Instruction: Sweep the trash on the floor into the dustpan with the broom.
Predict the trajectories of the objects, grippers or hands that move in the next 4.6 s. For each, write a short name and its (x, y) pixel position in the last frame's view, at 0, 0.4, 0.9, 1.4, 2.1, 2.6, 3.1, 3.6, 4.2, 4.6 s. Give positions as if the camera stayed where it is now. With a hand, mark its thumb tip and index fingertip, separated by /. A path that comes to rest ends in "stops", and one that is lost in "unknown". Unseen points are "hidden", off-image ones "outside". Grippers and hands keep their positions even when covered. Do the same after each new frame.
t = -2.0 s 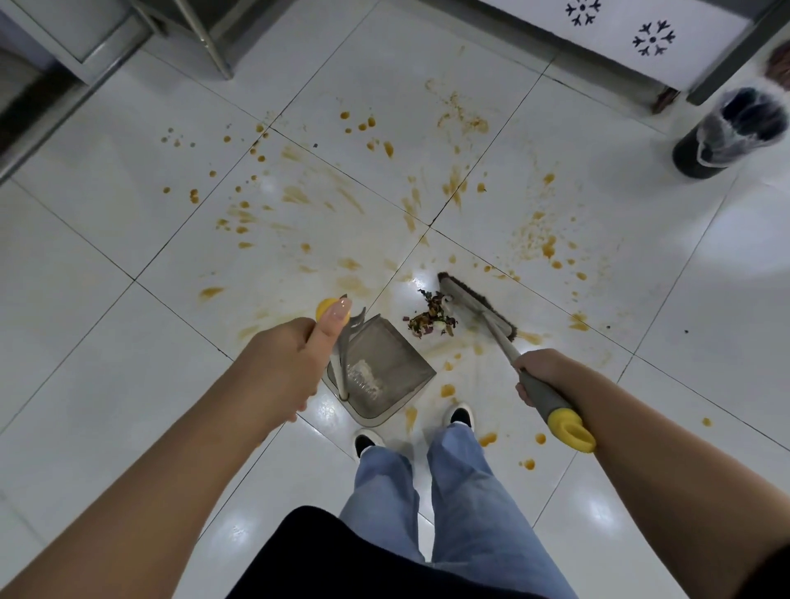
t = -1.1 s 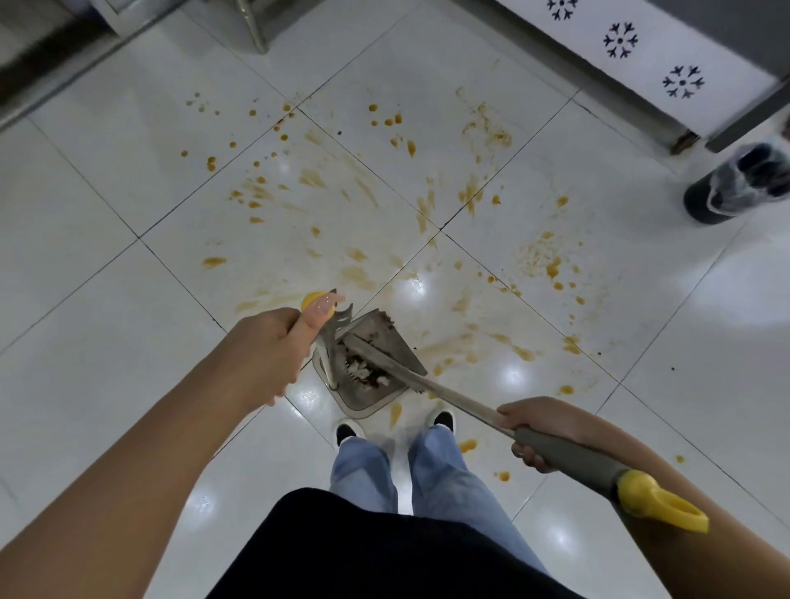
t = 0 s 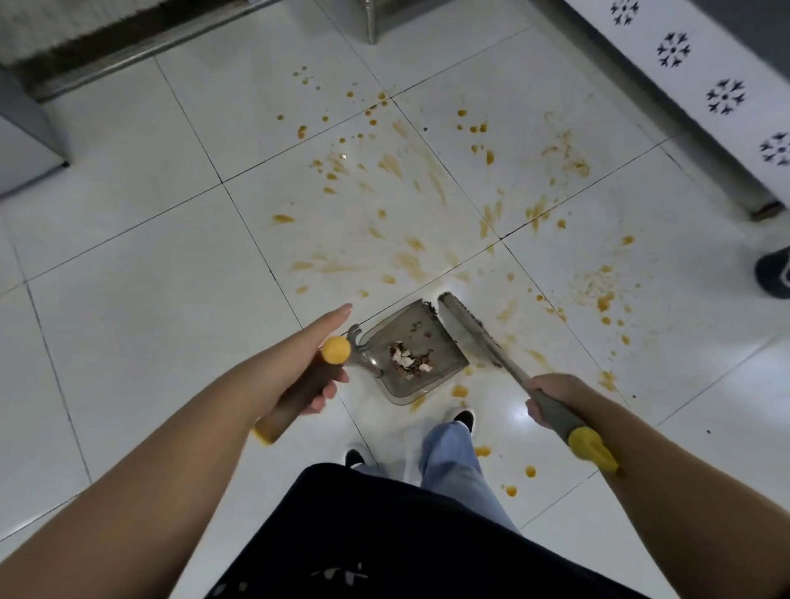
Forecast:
gray broom with yellow handle tip: (512, 368) (515, 392) (488, 438) (485, 461) (577, 378) (522, 340) (528, 339) (510, 355) (458, 404) (513, 366)
long-handled gray dustpan: (407, 353) (359, 372) (322, 314) (317, 331) (430, 439) (455, 429) (419, 389) (402, 373) (376, 365) (372, 369)
pile of food scraps and paper: (409, 358) (364, 379) (334, 315) (322, 340) (419, 452) (442, 443) (405, 401) (398, 385) (374, 384) (365, 383)
left hand: (365, 310)/(347, 376) (211, 353)/(233, 410) (232, 476)/(254, 509) (265, 454)/(281, 494) (315, 352)/(317, 417) (315, 387)/(310, 452) (317, 332)/(313, 393) (336, 238)/(332, 312) (317, 246)/(317, 318) (269, 305)/(280, 370)
right hand: (526, 391)/(532, 396) (522, 428)/(524, 435) (502, 466)/(502, 477) (500, 485)/(503, 498) (584, 394)/(588, 403) (538, 343)/(532, 339) (547, 347)/(548, 356) (519, 359)/(511, 374) (484, 428)/(486, 440) (533, 384)/(542, 400)

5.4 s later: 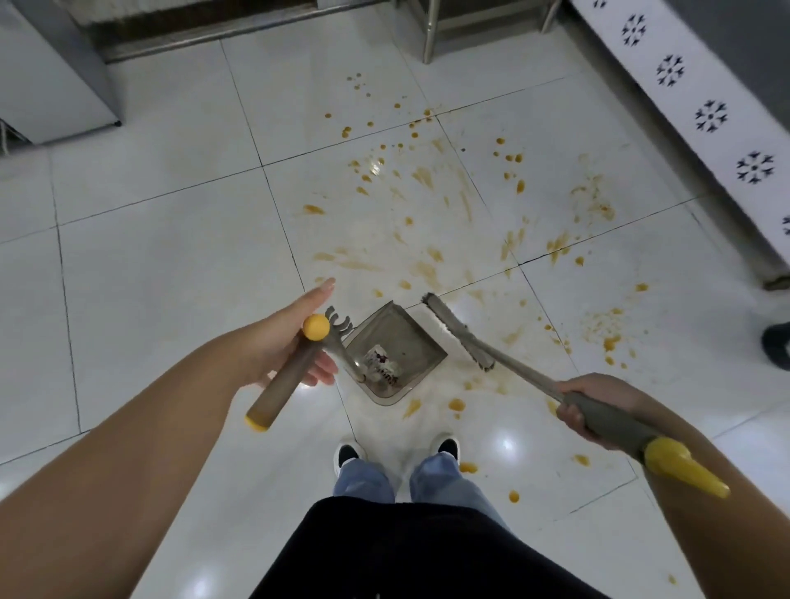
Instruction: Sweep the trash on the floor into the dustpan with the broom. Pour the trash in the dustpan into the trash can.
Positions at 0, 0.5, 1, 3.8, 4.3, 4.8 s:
gray broom with yellow handle tip: (531, 375) (549, 413) (721, 586) hidden hidden hidden
long-handled gray dustpan: (389, 354) (378, 387) (630, 517) hidden hidden hidden
pile of food scraps and paper: (380, 366) (364, 405) (626, 542) hidden hidden hidden
left hand: (340, 277)/(336, 360) (330, 312)/(307, 368) (555, 416)/(495, 485) unknown
right hand: (551, 393)/(558, 405) (571, 431)/(572, 448) outside unknown

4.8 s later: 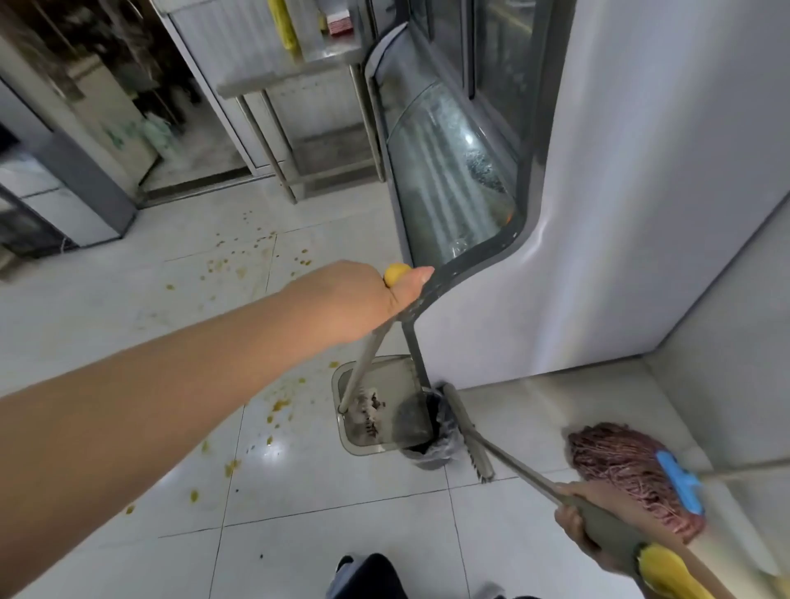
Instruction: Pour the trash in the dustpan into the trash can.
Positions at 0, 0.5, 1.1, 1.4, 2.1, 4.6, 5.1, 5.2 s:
gray broom with yellow handle tip: hidden (528, 468) (529, 477) (532, 477) (529, 480) (540, 519) (550, 522) (548, 518)
long-handled gray dustpan: hidden (423, 426) (446, 443) (464, 438) (463, 443) (467, 470) (462, 459) (459, 459)
pile of food scraps and paper: hidden (416, 432) (438, 446) (460, 444) (463, 448) (483, 493) (479, 488) (475, 483)

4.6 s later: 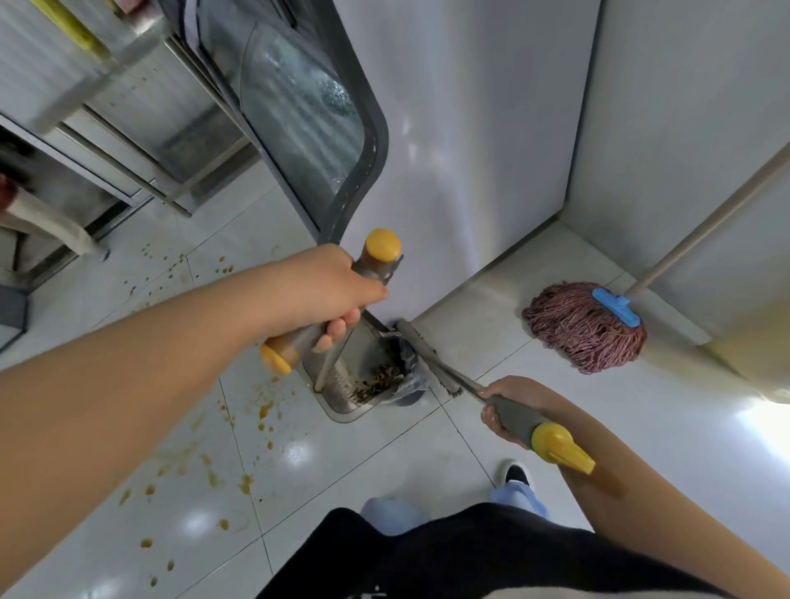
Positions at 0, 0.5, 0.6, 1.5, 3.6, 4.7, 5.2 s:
gray broom with yellow handle tip: (467, 384) (473, 382) (470, 380) (472, 390) (423, 492) (524, 479) (549, 469)
long-handled gray dustpan: (354, 371) (342, 364) (339, 365) (353, 386) (186, 534) (359, 477) (384, 516)
pile of food scraps and paper: (375, 383) (366, 381) (361, 377) (371, 395) (199, 552) (360, 489) (389, 504)
left hand: (382, 290)/(368, 302) (344, 296)/(327, 315) (352, 299)/(332, 315) (374, 310)/(361, 326) (101, 352)/(41, 387) (517, 352)/(447, 385) (595, 365)/(527, 429)
right hand: (466, 404)/(483, 404) (489, 391)/(497, 396) (487, 390)/(493, 396) (487, 403)/(493, 411) (462, 505)/(474, 571) (557, 505)/(574, 535) (574, 490)/(588, 517)

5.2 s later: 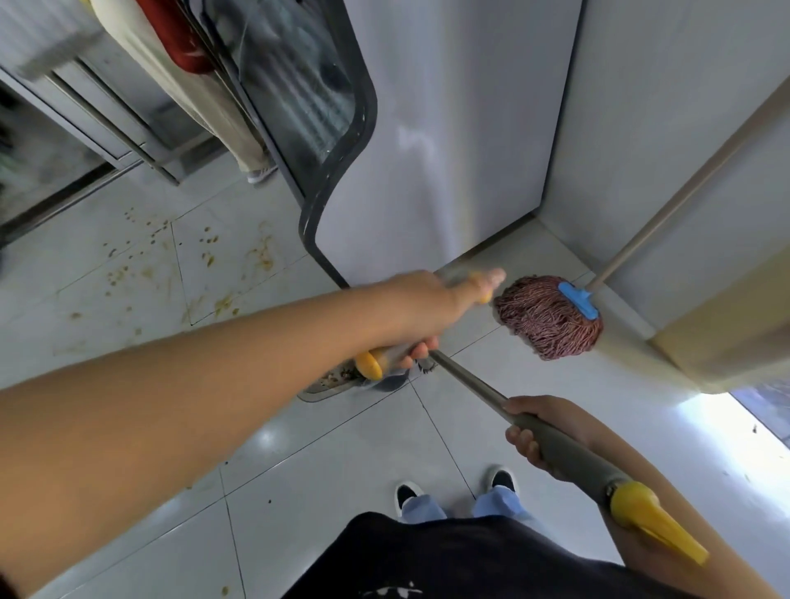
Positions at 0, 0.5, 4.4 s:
gray broom with yellow handle tip: (481, 390) (489, 410) hidden
long-handled gray dustpan: (331, 384) (351, 391) hidden
pile of food scraps and paper: (336, 375) (354, 383) hidden

